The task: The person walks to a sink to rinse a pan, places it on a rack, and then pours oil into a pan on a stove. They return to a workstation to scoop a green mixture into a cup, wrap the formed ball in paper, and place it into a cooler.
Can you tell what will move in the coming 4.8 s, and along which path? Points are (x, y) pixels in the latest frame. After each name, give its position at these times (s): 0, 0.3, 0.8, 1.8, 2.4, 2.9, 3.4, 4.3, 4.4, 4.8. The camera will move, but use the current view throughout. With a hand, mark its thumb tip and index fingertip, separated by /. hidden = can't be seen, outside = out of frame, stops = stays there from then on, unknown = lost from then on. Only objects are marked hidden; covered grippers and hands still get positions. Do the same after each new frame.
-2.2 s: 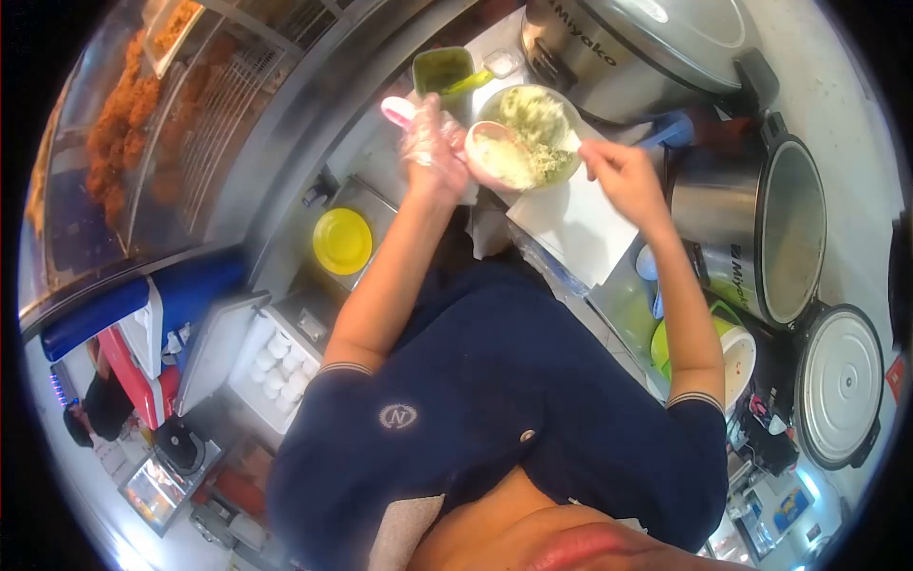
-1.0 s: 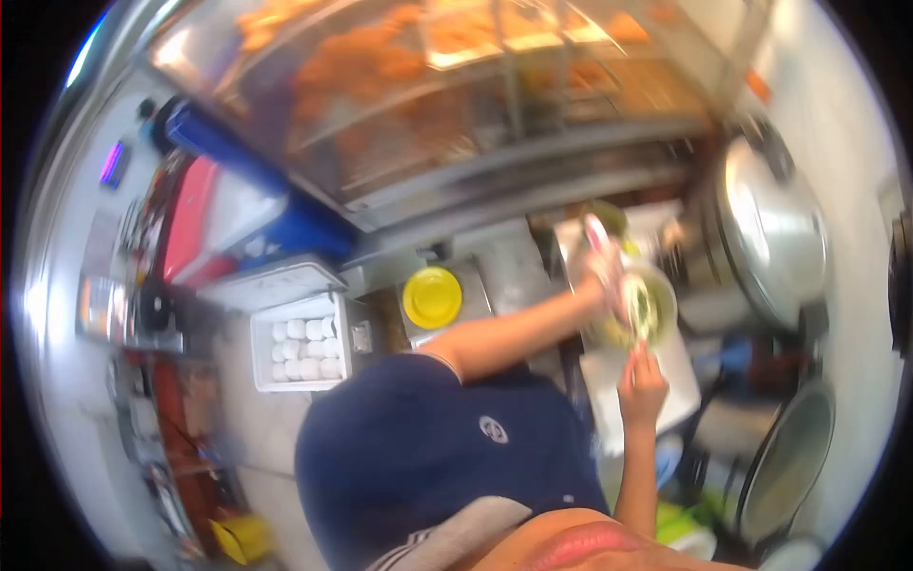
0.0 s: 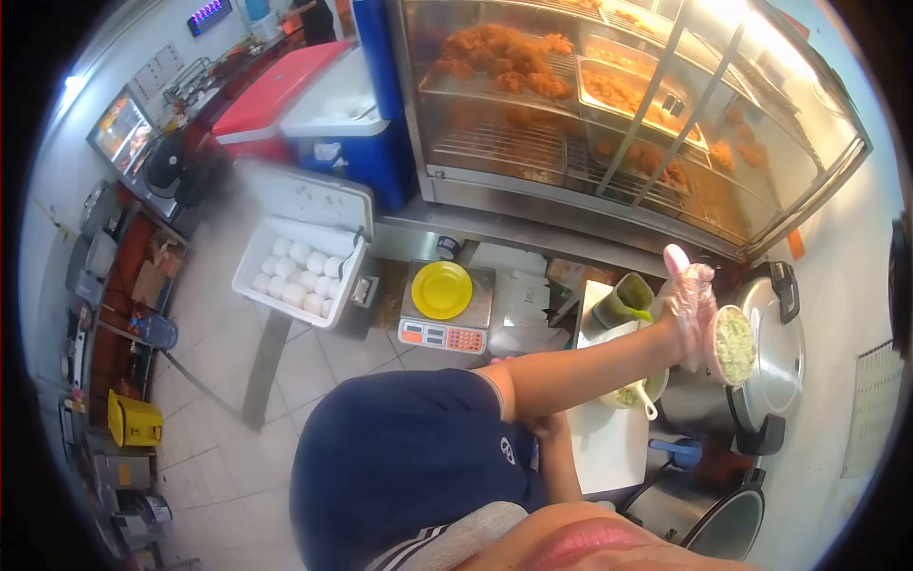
pink rice mold scoop: (725, 340) (681, 373) (569, 368) (565, 414) (583, 437) (592, 469) (642, 380) (619, 363) stops
green rice ball: (733, 345) (690, 381) (578, 379) (572, 426) (587, 449) (595, 459) (601, 468) stops
white wrapping paper sheet: (609, 443) (609, 443) (609, 443) (609, 443) (609, 443) (609, 443) (609, 443) (609, 443) (609, 443) (591, 461)
left hand: (703, 266)/(698, 278) (647, 286)/(668, 312) (601, 340)/(602, 360) (610, 395)/(609, 407) (622, 419)/(607, 424) (578, 503)/(582, 496) (653, 435)/(654, 432) (568, 483)/(595, 475) (570, 479)/(593, 472) (568, 485)/(584, 475)
right hand: (537, 386)/(531, 373) (543, 434)/(543, 428) (561, 487)/(573, 480) (528, 512)/(525, 508) (563, 550)/(574, 551) (564, 523)/(564, 524) (572, 496)/(579, 500) (585, 495)/(586, 496) stops

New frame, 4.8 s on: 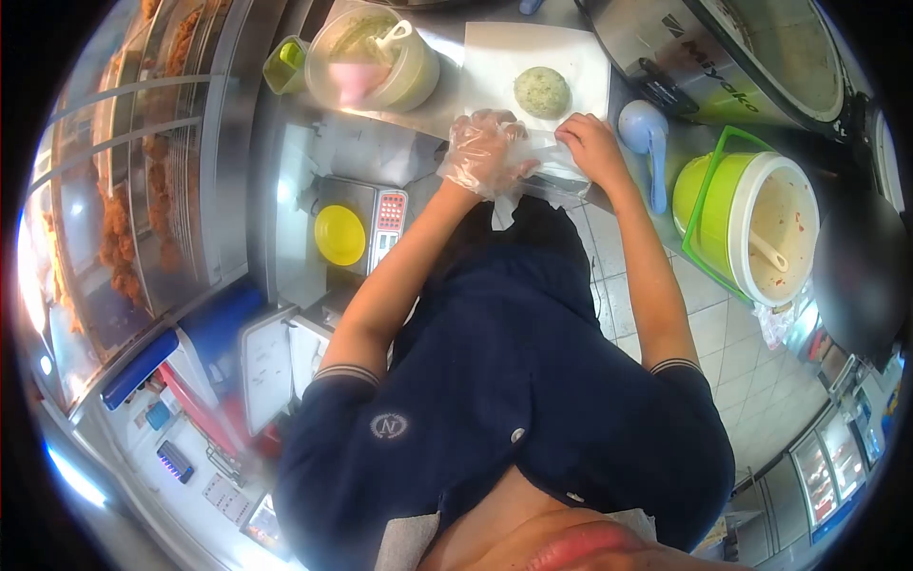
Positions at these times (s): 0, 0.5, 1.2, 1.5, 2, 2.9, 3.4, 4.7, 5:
pink rice mold scoop: (355, 80) (355, 80) (355, 80) (355, 80) (355, 80) (355, 80) (355, 80) (265, 135) (329, 103)
white rice paddle: (392, 34) (392, 34) (392, 34) (392, 34) (392, 34) (392, 34) (392, 34) (354, 42) (348, 25)
green rice ball: (541, 93) (541, 93) (541, 93) (541, 93) (541, 92) (542, 91) (609, 156) hidden (619, 177)
white wrapping paper sheet: (536, 97) (529, 103) (530, 97) (527, 91) (534, 103) (542, 91) (609, 156) hidden (619, 177)
left hand: (530, 161)/(521, 135) (509, 112)/(505, 103) (489, 101)/(480, 105) (491, 48)/(488, 45) (516, 95)/(521, 89) (507, 91)/(505, 87) (588, 145)/(592, 142) (173, 164)/(184, 139) (270, 108)/(270, 104)
right hand: (562, 136)/(562, 135) (577, 135)/(575, 121) (536, 130)/(530, 91) (540, 128)/(526, 91) (549, 128)/(536, 98) (574, 98)/(575, 96) (601, 159)/(610, 143) (343, 31)/(351, 26) (340, 24)/(349, 25)

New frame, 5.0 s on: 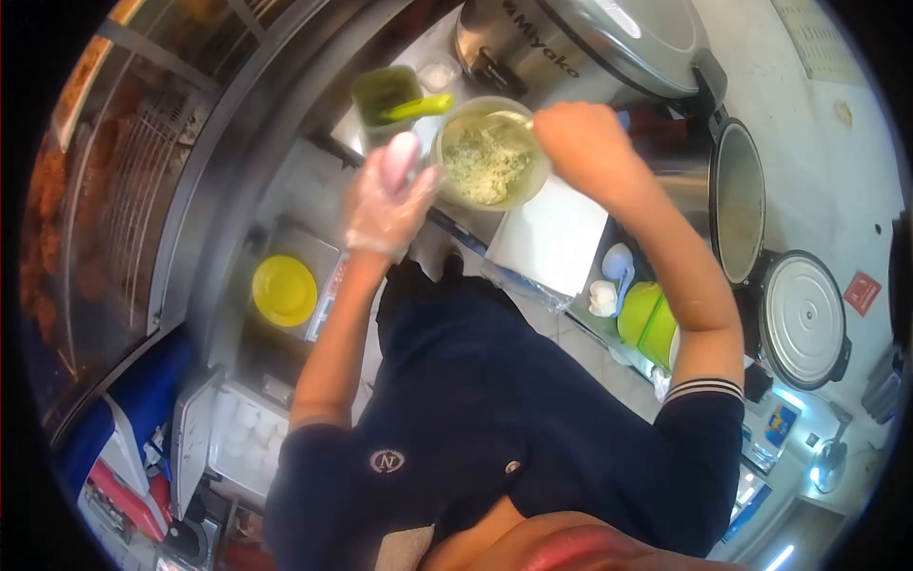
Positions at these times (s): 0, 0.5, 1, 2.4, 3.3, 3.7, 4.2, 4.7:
pink rice mold scoop: (401, 164) (457, 153) (452, 154) (461, 141) (479, 231) (475, 232) (460, 222) (507, 143)
white rice paddle: (514, 121) (485, 158) (489, 163) (522, 159) (489, 162) (486, 164) (526, 142) (527, 164)
left hand: (422, 167)/(395, 150) (456, 147)/(439, 147) (455, 149)/(441, 150) (394, 81)/(394, 118) (462, 161)/(453, 170) (462, 160)/(453, 174) (418, 141)/(411, 171) (466, 79)/(463, 99)
right hand: (554, 145)/(552, 146) (497, 159)/(510, 163) (494, 160)/(507, 170) (593, 217)/(582, 185) (500, 160)/(513, 162) (500, 166)/(511, 171) (559, 162)/(557, 168) (562, 237)/(562, 208)

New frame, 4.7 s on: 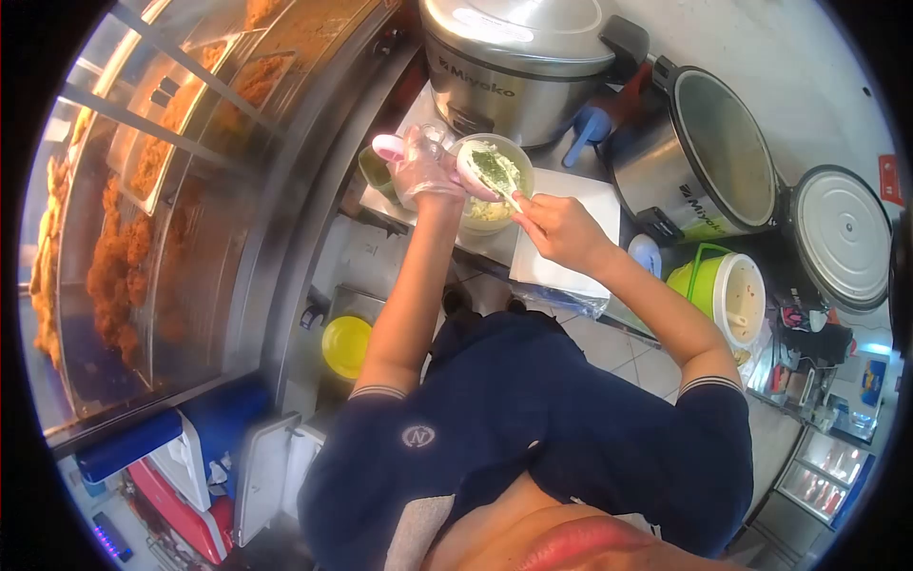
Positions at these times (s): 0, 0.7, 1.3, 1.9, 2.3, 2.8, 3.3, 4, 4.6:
pink rice mold scoop: (476, 168) (451, 174) (573, 246) (578, 233) (458, 189) (482, 197) stops
white rice paddle: (498, 180) (476, 174) (513, 190) stops
white wrapping paper sheet: (568, 228) (568, 228) (568, 228) (568, 228) (568, 228) (568, 228) (588, 233) (593, 232) (583, 235)
left hand: (412, 129)/(415, 144) (378, 148)/(383, 161) (533, 192)/(539, 202) (610, 270)/(616, 264) (484, 177)/(471, 165) (568, 269)/(573, 255) (574, 267)/(572, 256) (581, 263)/(580, 245) (558, 283)/(566, 263)
right hand: (521, 220)/(516, 198) (512, 209)/(506, 192) (644, 280)/(642, 280) (600, 292)/(607, 289) (580, 276)/(586, 275) (587, 267)/(586, 269) (588, 267)/(589, 266) (600, 260)/(602, 257) (586, 278)/(587, 275)

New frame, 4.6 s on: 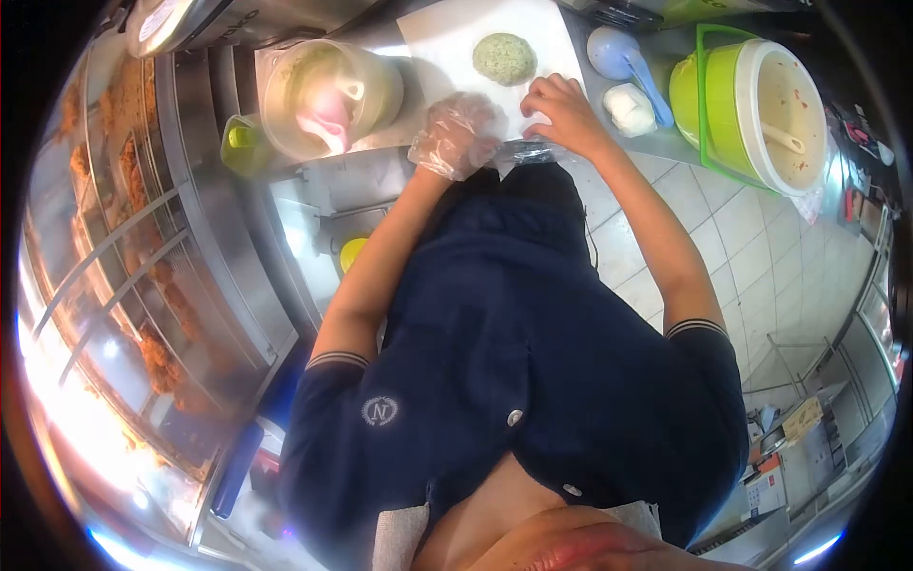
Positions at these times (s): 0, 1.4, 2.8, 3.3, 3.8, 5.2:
green rice ball: (504, 59) (504, 59) (504, 59) (504, 59) hidden (545, 132)
white wrapping paper sheet: (494, 69) (494, 71) (489, 66) (473, 67) (495, 85) (540, 131)
left hand: (495, 141)/(492, 112) (490, 121)/(493, 111) (454, 96)/(448, 96) (422, 41)/(417, 38) (481, 82)/(484, 73) (535, 107)/(550, 111)
right hand: (531, 119)/(534, 113) (531, 115)/(532, 111) (490, 105)/(493, 69) (488, 117)/(482, 86) (516, 99)/(514, 77) (586, 124)/(605, 90)

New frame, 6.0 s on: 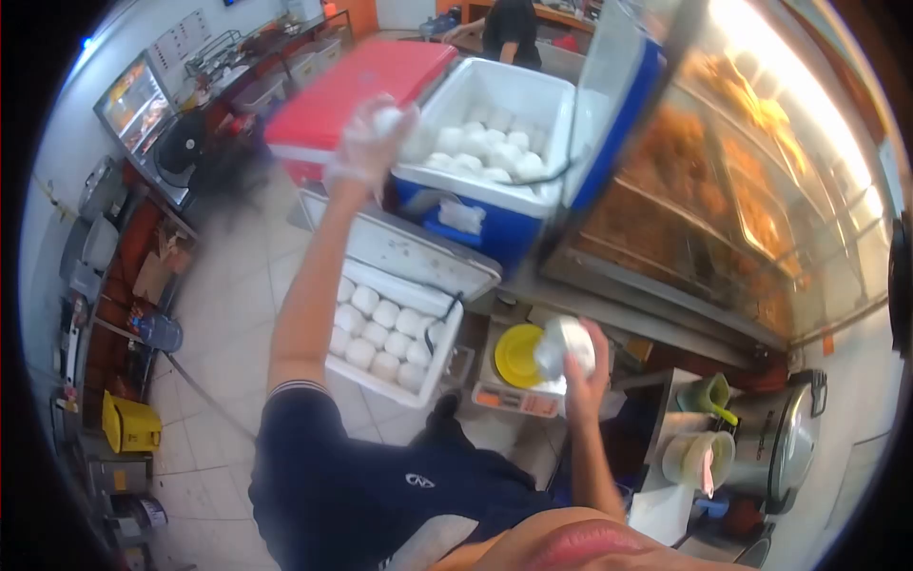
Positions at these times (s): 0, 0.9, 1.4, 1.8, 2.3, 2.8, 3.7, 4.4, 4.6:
blue cooler lid: (616, 107) (567, 85) (352, 169) hidden hidden hidden hidden hidden hidden
left hand: (418, 119)/(391, 103) (290, 461)/(286, 461) (255, 506)/(257, 504) (183, 506)/(187, 505) outside (169, 564)/(172, 564) unknown
right hand: (568, 357)/(583, 325) (580, 74)/(637, 53) (281, 244)/(276, 222) (260, 433)/(264, 430) (131, 471)/(134, 470) (134, 502)/(138, 502) unknown

